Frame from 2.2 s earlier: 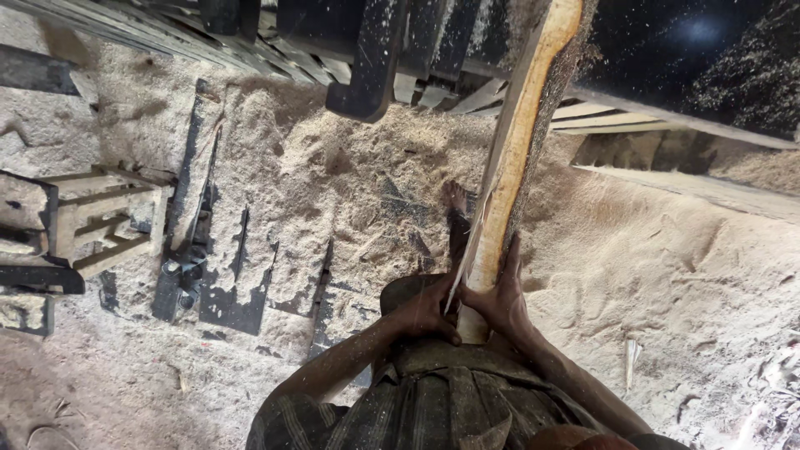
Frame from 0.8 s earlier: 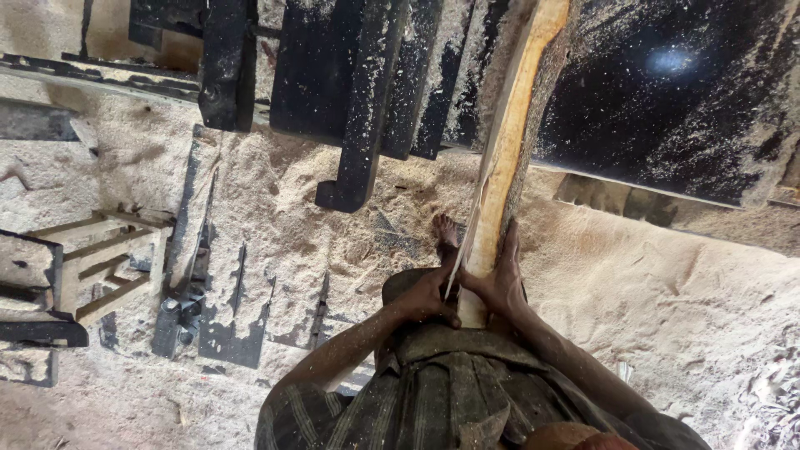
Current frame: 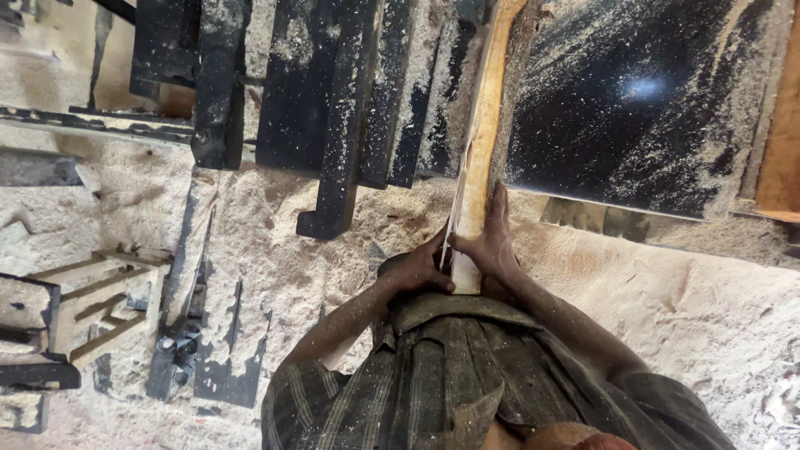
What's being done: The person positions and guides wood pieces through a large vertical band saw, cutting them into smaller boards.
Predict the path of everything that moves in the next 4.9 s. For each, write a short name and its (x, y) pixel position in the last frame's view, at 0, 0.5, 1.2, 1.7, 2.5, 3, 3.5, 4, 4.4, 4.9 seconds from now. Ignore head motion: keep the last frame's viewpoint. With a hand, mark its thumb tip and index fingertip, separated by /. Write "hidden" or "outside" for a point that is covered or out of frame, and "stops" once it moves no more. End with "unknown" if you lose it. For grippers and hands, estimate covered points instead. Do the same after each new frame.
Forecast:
pale wood slab with dark bark: (490, 131) (484, 134) (486, 85) (489, 53) outside (569, 56) (646, 131) stops
long black guide bar with hooked end: (344, 119) (344, 119) (344, 119) (344, 119) (348, 70) (346, 74) (348, 79) (433, 158) (501, 210) (466, 129)
left hand: (452, 290)/(455, 221) (459, 278)/(455, 227) (466, 217)/(458, 159) (475, 139)/(470, 95) (363, 160)/(309, 122) (350, 154)/(304, 121) (351, 147)/(305, 111) (425, 241)/(398, 196) (468, 358)/(454, 289) (442, 242)/(435, 227)
right hand: (448, 239)/(508, 183) (449, 245)/(505, 200) (466, 172)/(506, 139) (501, 90)/(512, 70) outside (462, 66)/(472, 43) (439, 21)/(430, 4) (449, 198)/(458, 169) (477, 273)/(477, 251) (450, 182)/(478, 147)

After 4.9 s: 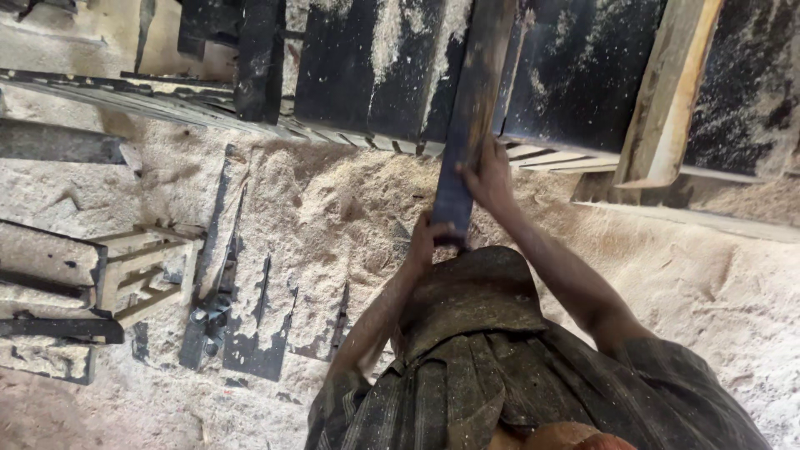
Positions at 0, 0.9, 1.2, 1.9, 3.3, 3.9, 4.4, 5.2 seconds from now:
pale wood slab with dark bark: (669, 90) (590, 70) (538, 151) (510, 208) (509, 153) (496, 92) (499, 64) (495, 39)
long black guide bar with hooked end: (475, 112) (465, 50) stops
left hand: (451, 228)/(445, 214) (509, 184)/(502, 170) (515, 262)/(496, 233) (494, 386)/(474, 325) (496, 319)/(476, 253) (493, 227)/(461, 156) (497, 175)/(474, 101) (510, 95)/(492, 62)
right hand: (459, 166)/(487, 131) (582, 56)/(625, 13) (504, 201)/(554, 163) (475, 307)/(523, 246) (472, 244)/(523, 187) (463, 159)/(518, 109) (477, 102)/(528, 67) outside

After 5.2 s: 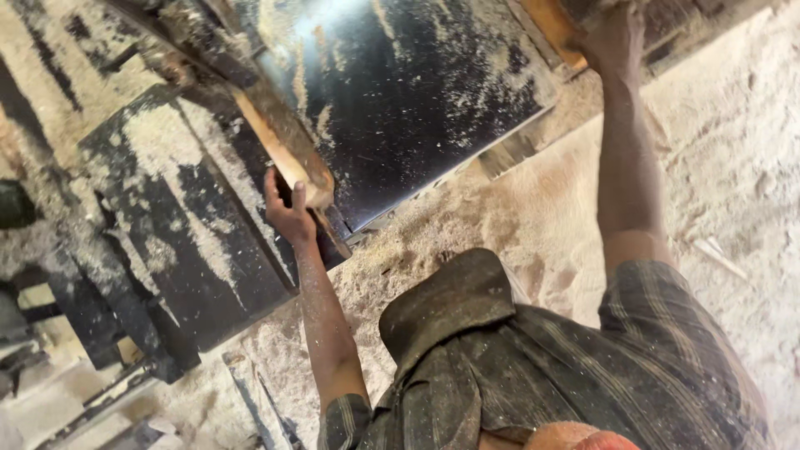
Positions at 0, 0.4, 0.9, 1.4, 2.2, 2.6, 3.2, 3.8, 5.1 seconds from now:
pale wood slab with dark bark: (281, 140) (494, 43) (494, 43) (494, 43) (494, 43) (494, 43) (494, 43) (494, 43) (411, 107)
orange wood slab: (572, 25) (504, 11) (475, 37) (443, 185) (463, 323) (432, 308) (383, 254) (355, 228) (294, 167)
left hand: (301, 184)/(272, 172) (302, 148)/(277, 139) (304, 151)/(275, 146) (446, 233)/(447, 222) (510, 384)/(494, 356) (513, 421)/(455, 369) (467, 380)/(425, 336) (411, 320)/(387, 301) (384, 221)/(356, 202)
right hand: (566, 31)/outside (509, 25)/outside (488, 94)/(518, 60) (479, 246)/(476, 236) (485, 367)/(493, 302) (459, 355)/(468, 289) (451, 340)/(441, 271) (430, 285)/(403, 234) (398, 113)/(396, 74)

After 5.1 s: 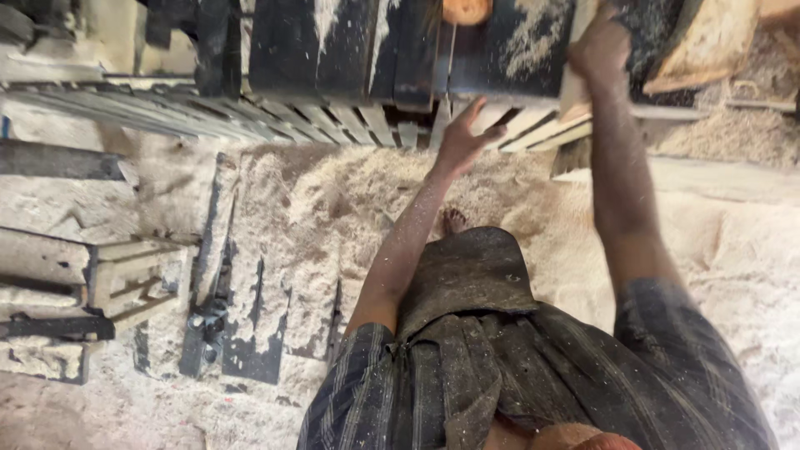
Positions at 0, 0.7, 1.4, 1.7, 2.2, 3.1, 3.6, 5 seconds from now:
pale wood slab with dark bark: (585, 56) (523, 253) (489, 226) (486, 198) (484, 153) (485, 40) hidden (670, 88)
orange wood slab: (466, 10) (466, 10) (466, 10) (466, 10) (466, 10) (612, 45) (555, 118) (479, 233)
left hand: (504, 134)/(482, 100) (479, 405)/(472, 354) (466, 383)/(442, 327) (464, 358)/(445, 306) (461, 296)/(440, 249) (468, 82)/(458, 55) (525, 190)/(498, 149) (460, 338)/(462, 303)
right hand: (581, 48)/(618, 5) (486, 352)/(544, 314) (465, 325)/(515, 267) (464, 305)/(508, 243) (476, 250)/(499, 183) (556, 22)/outside (534, 131)/(590, 89) (461, 291)/(516, 237)

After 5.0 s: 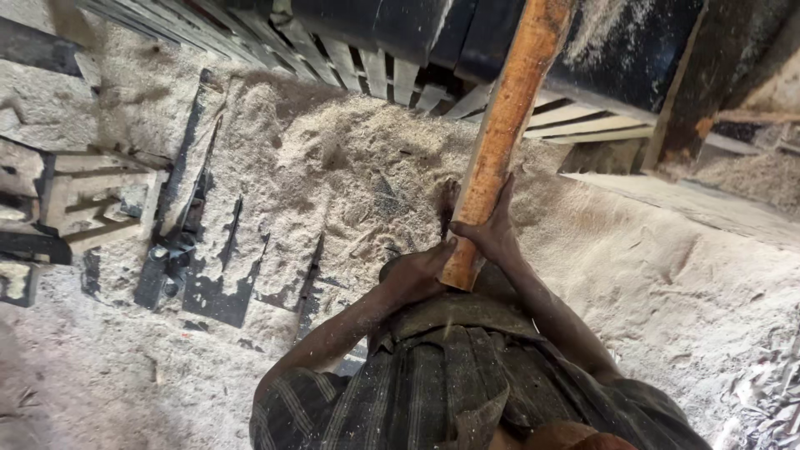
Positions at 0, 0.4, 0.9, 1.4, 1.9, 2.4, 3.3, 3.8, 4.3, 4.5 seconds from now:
pale wood slab with dark bark: (702, 81) (702, 81) (702, 81) (702, 81) (614, 38) (501, 174) (476, 175) (479, 135) (480, 44) (478, 17)
orange wood slab: (502, 140) (491, 89) outside outside hidden hidden hidden (654, 25) stops
left hand: (443, 278)/(453, 239) (447, 233)/(444, 195) (464, 145)/(463, 91) (483, 54)/outside (507, 81)/(492, 33) (466, 297)/(457, 258) (445, 313)/(442, 275) (441, 276)/(441, 236) (459, 190)/(433, 127) (460, 155)/(440, 81)
right hand: (455, 225)/(522, 176) (468, 213)/(501, 148) (487, 132)/(509, 63) (514, 18)/outside (570, 38)/outside (450, 252)/(505, 209) (435, 259)/(486, 205) (427, 218)/(484, 171) (441, 106)/(487, 84) (448, 62)/(492, 40)

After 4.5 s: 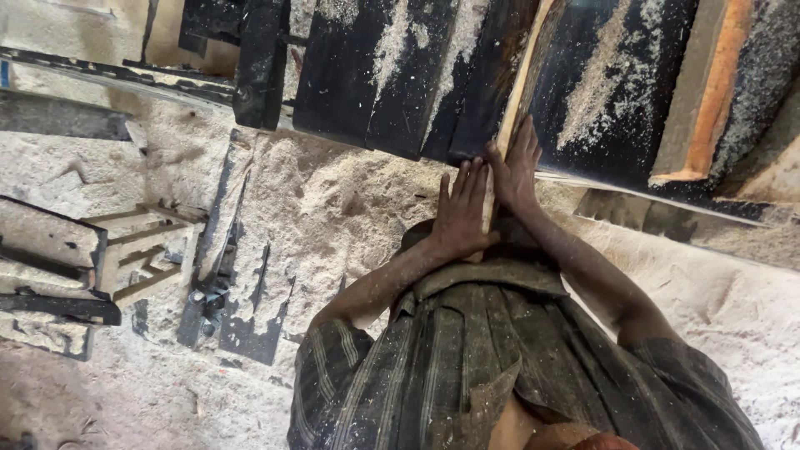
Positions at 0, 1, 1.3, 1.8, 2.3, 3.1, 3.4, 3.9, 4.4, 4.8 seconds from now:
pale wood slab with dark bark: (520, 100) (559, 7) hidden hidden hidden hidden hidden hidden hidden hidden
orange wood slab: (705, 90) (705, 90) (705, 90) (705, 90) (676, 187) (533, 290) (530, 267) (523, 220) (525, 152) (529, 133)
left hand: (504, 235)/(482, 165) (298, 28)/outside (301, 53)/(305, 44) (290, 81)/(294, 69) (502, 246)/(499, 216) (500, 421)/(490, 384) (503, 397)/(487, 352) (485, 371)/(483, 327) (511, 264)/(491, 194) (529, 219)/(507, 142)
right hand: (490, 144)/(533, 117) (527, 135)/(523, 113) (525, 142)/(531, 123) (605, 160)/(618, 137) (649, 169)/(711, 134) (487, 341)/(550, 297) (486, 306)/(550, 255) (473, 269)/(537, 233) (493, 161)/(551, 129) (511, 111)/(562, 86)

